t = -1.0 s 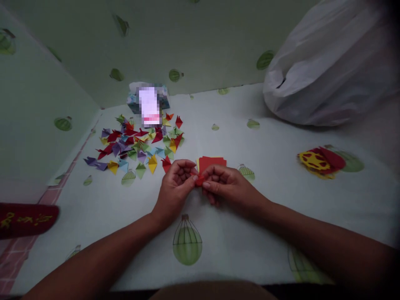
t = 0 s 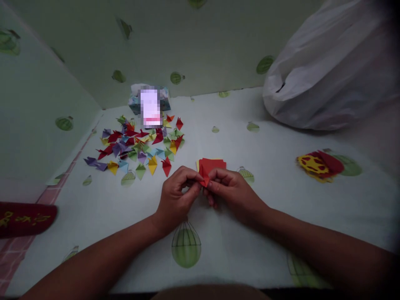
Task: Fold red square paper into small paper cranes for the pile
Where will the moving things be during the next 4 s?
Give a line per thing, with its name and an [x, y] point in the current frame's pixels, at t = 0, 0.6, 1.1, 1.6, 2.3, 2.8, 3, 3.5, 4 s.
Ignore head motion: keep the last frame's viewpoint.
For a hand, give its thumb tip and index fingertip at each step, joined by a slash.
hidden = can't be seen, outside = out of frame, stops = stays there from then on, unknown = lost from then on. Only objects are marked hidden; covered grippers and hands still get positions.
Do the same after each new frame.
red origami paper crane: [204, 181] [204, 181] [204, 181] [205, 184] [202, 182] [203, 183] [207, 189] [208, 189] [207, 192]
left hand: [199, 182]/[203, 183] [199, 181]/[200, 176] [202, 178]/[198, 183] [203, 178]/[199, 185] [204, 179]/[198, 186] [204, 180]/[200, 186] [210, 184]/[205, 190] [209, 186]/[202, 191] [210, 189]/[202, 192]
right hand: [203, 183]/[208, 188] [204, 179]/[211, 188] [206, 174]/[209, 190] [205, 178]/[212, 192] [200, 184]/[208, 195] [202, 181]/[209, 190] [204, 180]/[211, 185] stops

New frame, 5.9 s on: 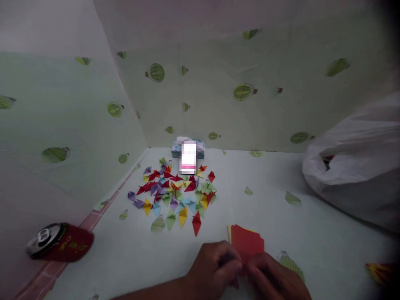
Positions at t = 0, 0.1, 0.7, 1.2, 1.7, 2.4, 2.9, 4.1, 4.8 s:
red origami paper crane: [242, 268] [245, 269] [246, 255] [247, 259] [249, 267] [248, 265] [244, 262] [243, 258] [242, 255]
left hand: [244, 268]/[239, 270] [246, 271]/[239, 273] [237, 248]/[231, 257] [242, 256]/[233, 265] [248, 266]/[240, 275] [247, 264]/[236, 274] [247, 258]/[238, 271] [247, 264]/[237, 255] [244, 261]/[233, 250]

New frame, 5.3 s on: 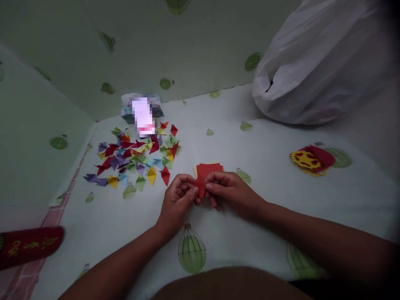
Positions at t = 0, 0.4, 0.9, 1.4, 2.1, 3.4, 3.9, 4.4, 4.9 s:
red origami paper crane: [201, 188] [202, 190] [203, 190] [202, 190] [203, 192] [207, 204] [205, 192] [202, 188] [202, 187]
left hand: [200, 187]/[195, 184] [201, 188]/[196, 183] [203, 190]/[198, 186] [205, 194]/[197, 189] [203, 190]/[197, 188] [213, 201]/[204, 207] [205, 190]/[206, 196] [201, 189]/[204, 196] [205, 193]/[202, 192]
right hand: [204, 186]/[207, 189] [205, 187]/[207, 189] [205, 189]/[208, 192] [207, 194]/[216, 200] [204, 191]/[212, 196] [201, 192]/[213, 200] [203, 185]/[211, 191] [203, 190]/[209, 189] [204, 189]/[210, 196]

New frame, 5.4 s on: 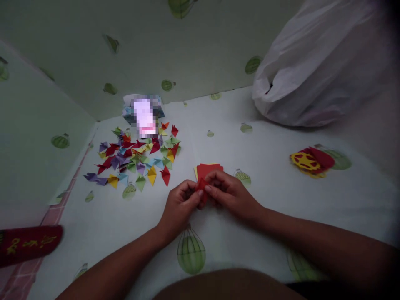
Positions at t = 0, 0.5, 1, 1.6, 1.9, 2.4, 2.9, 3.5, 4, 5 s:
red origami paper crane: [202, 189] [202, 191] [202, 191] [201, 192] [201, 190] [201, 189] [203, 191] [204, 191] [201, 201] [197, 194]
left hand: [205, 189]/[202, 196] [204, 195]/[201, 199] [204, 195]/[200, 201] [202, 197]/[200, 202] [203, 195]/[200, 198] [203, 191]/[199, 193] [204, 192]/[201, 195] [206, 193]/[200, 199] [206, 194]/[198, 202] [195, 188]/[200, 186]
right hand: [205, 187]/[208, 190] [212, 188]/[211, 195] [212, 187]/[208, 193] [211, 189]/[212, 196] [212, 188]/[212, 196] [211, 188]/[209, 194] [211, 186]/[208, 188] [214, 182]/[209, 190] [209, 187]/[208, 195] [206, 200]/[198, 200]

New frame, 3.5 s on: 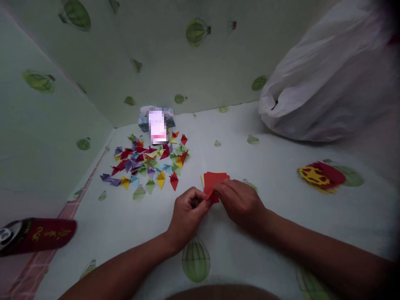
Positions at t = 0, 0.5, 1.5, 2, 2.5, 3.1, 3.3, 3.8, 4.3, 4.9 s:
red origami paper crane: [211, 197] [208, 206] [204, 198] [199, 196] [205, 197] [204, 199] [207, 195] [207, 200] stops
left hand: [213, 199]/[207, 205] [213, 200]/[205, 207] [203, 192]/[207, 192] [198, 186]/[202, 191] [201, 191]/[204, 197] [202, 190]/[205, 197] [204, 190]/[206, 195] [208, 195]/[206, 196] [206, 191]/[210, 196] [211, 194]/[210, 198]
right hand: [221, 189]/[216, 197] [216, 192]/[215, 200] [213, 205]/[206, 205] [211, 208]/[206, 212] [210, 199]/[206, 202] [208, 206]/[206, 206] [216, 188]/[213, 193] [208, 197]/[213, 198] [208, 199]/[215, 199] [210, 199]/[218, 200]

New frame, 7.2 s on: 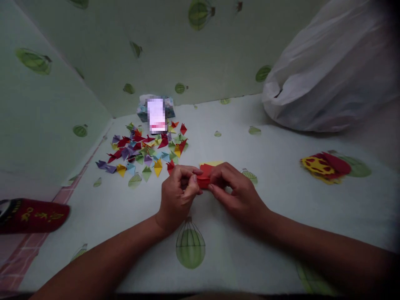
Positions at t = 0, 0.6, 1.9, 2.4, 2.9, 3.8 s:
left hand: [196, 175]/[195, 179] [199, 181]/[199, 185] [206, 180]/[199, 174] [204, 179]/[201, 173] [207, 181]/[202, 176] [206, 180]/[205, 182]
right hand: [211, 185]/[214, 188] [210, 183]/[219, 189] [208, 180]/[213, 179] [208, 180]/[215, 183] [208, 181]/[213, 185] [207, 181]/[214, 187]

